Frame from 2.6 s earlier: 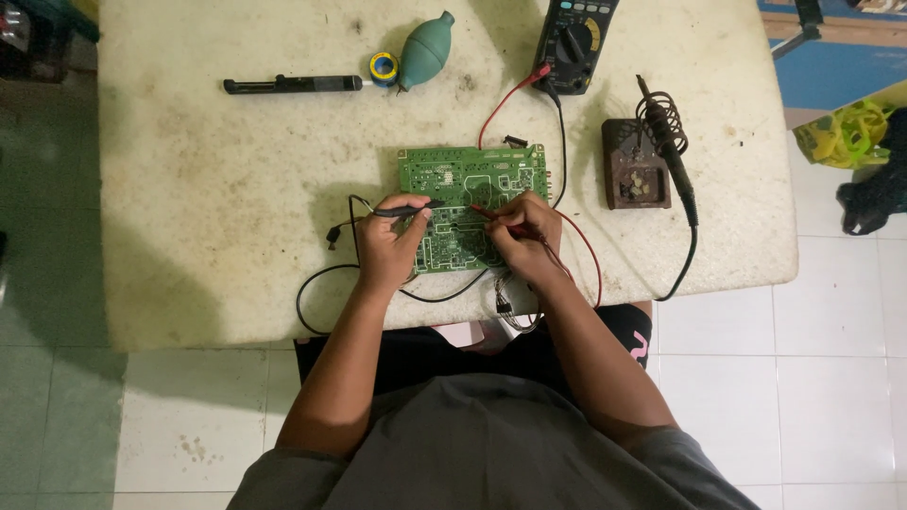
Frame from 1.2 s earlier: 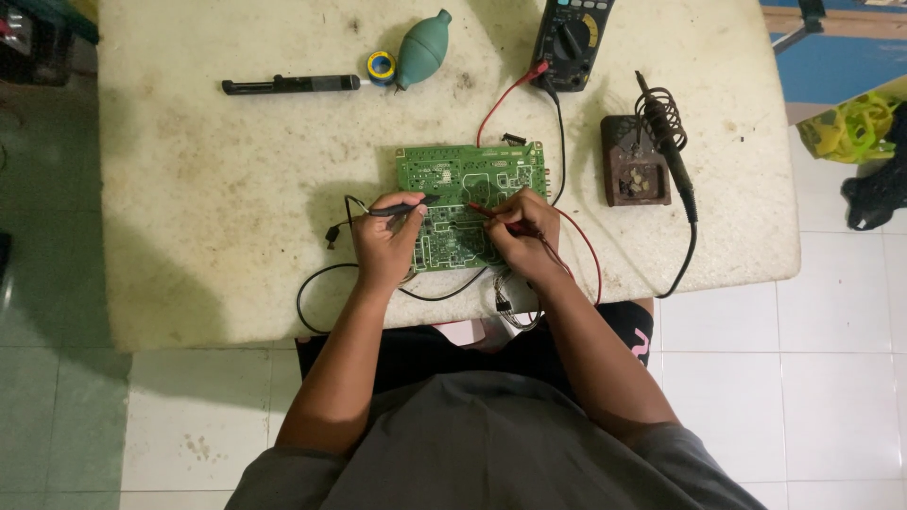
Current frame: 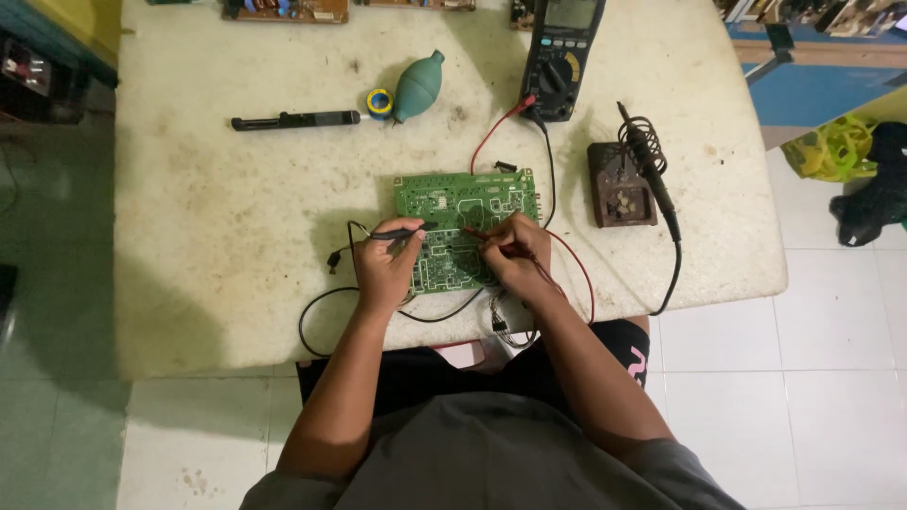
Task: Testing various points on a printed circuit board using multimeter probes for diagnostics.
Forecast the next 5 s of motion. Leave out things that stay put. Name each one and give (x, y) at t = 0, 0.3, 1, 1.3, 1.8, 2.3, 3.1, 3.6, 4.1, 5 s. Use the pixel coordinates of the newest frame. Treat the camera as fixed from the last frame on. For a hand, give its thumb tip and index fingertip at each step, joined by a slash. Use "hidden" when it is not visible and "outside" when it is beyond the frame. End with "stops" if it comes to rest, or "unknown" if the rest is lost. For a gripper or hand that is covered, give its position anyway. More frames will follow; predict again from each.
black multimeter probe: (401, 232) (401, 232) (363, 234) (329, 233) (334, 233) (338, 234) (404, 266) (379, 253) (459, 259) (444, 237)
red multimeter probe: (493, 241) (493, 241) (530, 228) (560, 227) (571, 224) (574, 227) (563, 234) (562, 234) (546, 244) (537, 252)
left hand: (423, 233)/(419, 228) (424, 233)/(420, 230) (391, 234)/(382, 228) (353, 228)/(339, 226) (357, 231)/(343, 229) (362, 233)/(347, 230) (434, 266)/(421, 262) (409, 249)/(395, 249) (482, 252)/(474, 251) (462, 234)/(457, 232)
right hand: (486, 242)/(496, 247) (485, 241)/(493, 248) (524, 232)/(535, 234) (587, 232)/(585, 230) (594, 232)/(585, 217) (580, 232)/(583, 222) (570, 237)/(577, 232) (572, 238)/(574, 232) (540, 248)/(548, 252) (540, 252)/(550, 263)

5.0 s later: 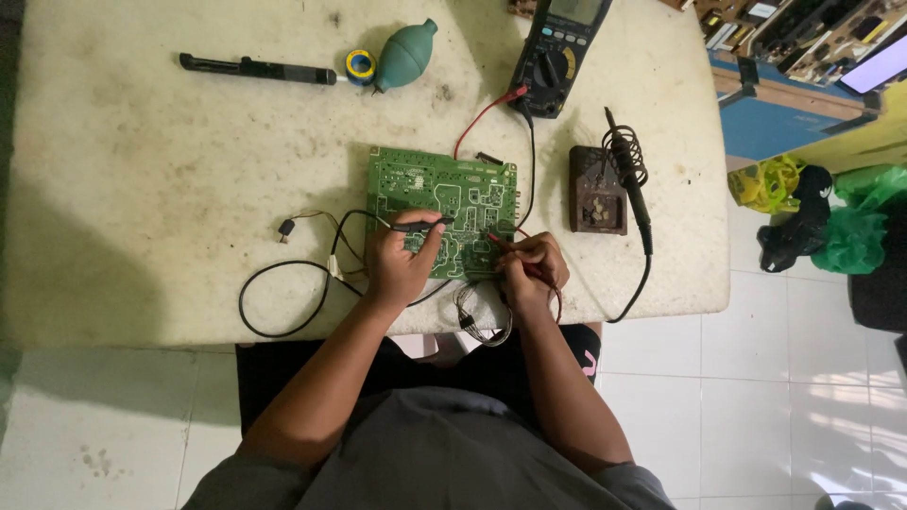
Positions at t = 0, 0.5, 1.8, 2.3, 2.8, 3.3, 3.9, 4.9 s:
red multimeter probe: (512, 251) (511, 251) (510, 252) (513, 252) (513, 252) (513, 252) (510, 225) (495, 221)
right hand: (515, 251)/(523, 264) (513, 250)/(520, 262) (510, 251)/(518, 262) (513, 252)/(519, 262) (515, 252)/(520, 261) (514, 249)/(519, 261) (500, 224)/(510, 228) (496, 222)/(502, 231)

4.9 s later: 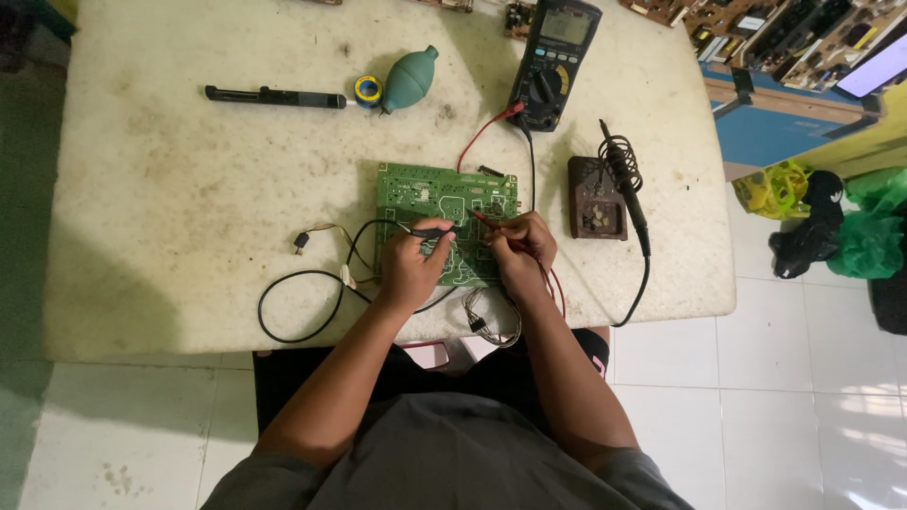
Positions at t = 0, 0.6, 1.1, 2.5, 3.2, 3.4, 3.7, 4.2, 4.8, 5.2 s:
right hand: (499, 230)/(505, 238) (499, 230)/(505, 237) (502, 230)/(506, 236) (500, 229)/(507, 237) (502, 220)/(501, 220) stops

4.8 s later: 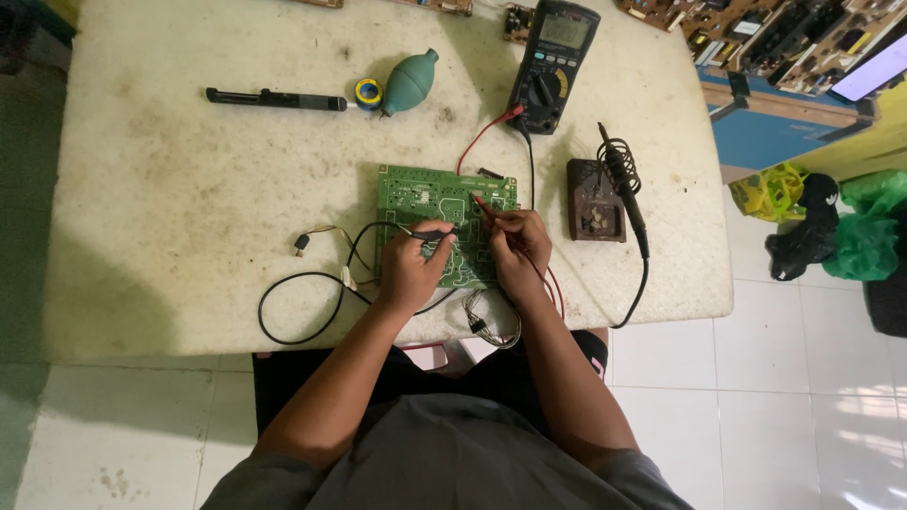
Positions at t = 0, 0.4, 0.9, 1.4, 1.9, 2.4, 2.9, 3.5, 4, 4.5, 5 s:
black multimeter probe: (434, 234) (434, 234) (387, 220) (331, 208) stops
red multimeter probe: (495, 220) (495, 220) (495, 218) (494, 217) (492, 217) (494, 218) (515, 226) (514, 226) (506, 230) (484, 273) (479, 271)
left hand: (452, 235)/(450, 231) (453, 235)/(450, 232) (408, 220)/(405, 216) (357, 208)/(343, 203) (357, 212)/(343, 207) stops
right hand: (498, 224)/(498, 224) (497, 223)/(500, 227) (496, 224)/(499, 225) (498, 223)/(499, 226) (499, 224)/(500, 226) (499, 224)/(500, 227) (521, 231)/(525, 233) (521, 234)/(526, 235) (508, 241)/(507, 235) (484, 274)/(491, 283) (476, 274)/(484, 283)

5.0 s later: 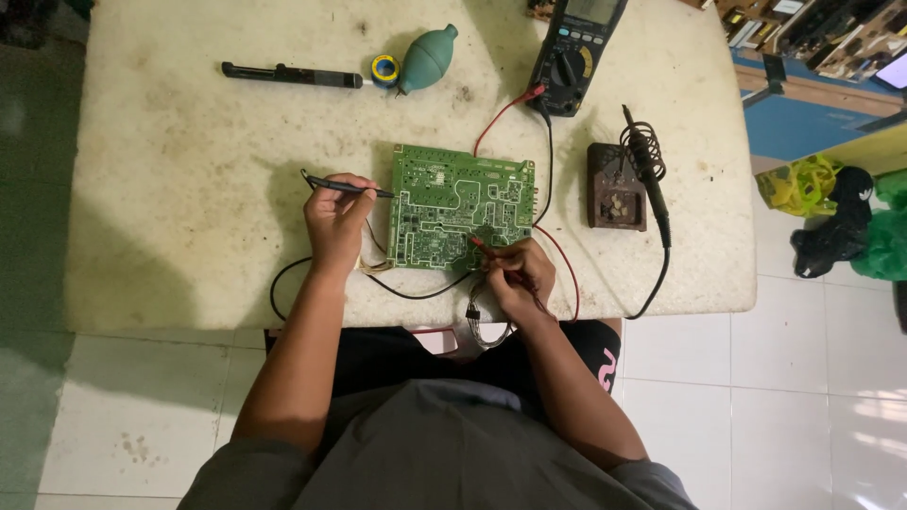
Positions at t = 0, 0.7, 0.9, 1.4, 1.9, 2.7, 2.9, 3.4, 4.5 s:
black multimeter probe: (347, 187) (347, 187) (347, 187) (347, 187) (348, 188) (348, 187) (348, 188) (376, 223) (386, 231)
left hand: (375, 190)/(363, 187) (375, 190)/(363, 187) (375, 190)/(364, 187) (375, 190)/(364, 187) (375, 191)/(364, 188) (376, 190)/(364, 186) (375, 190)/(364, 186) (405, 228)/(395, 224) (410, 237)/(403, 231)

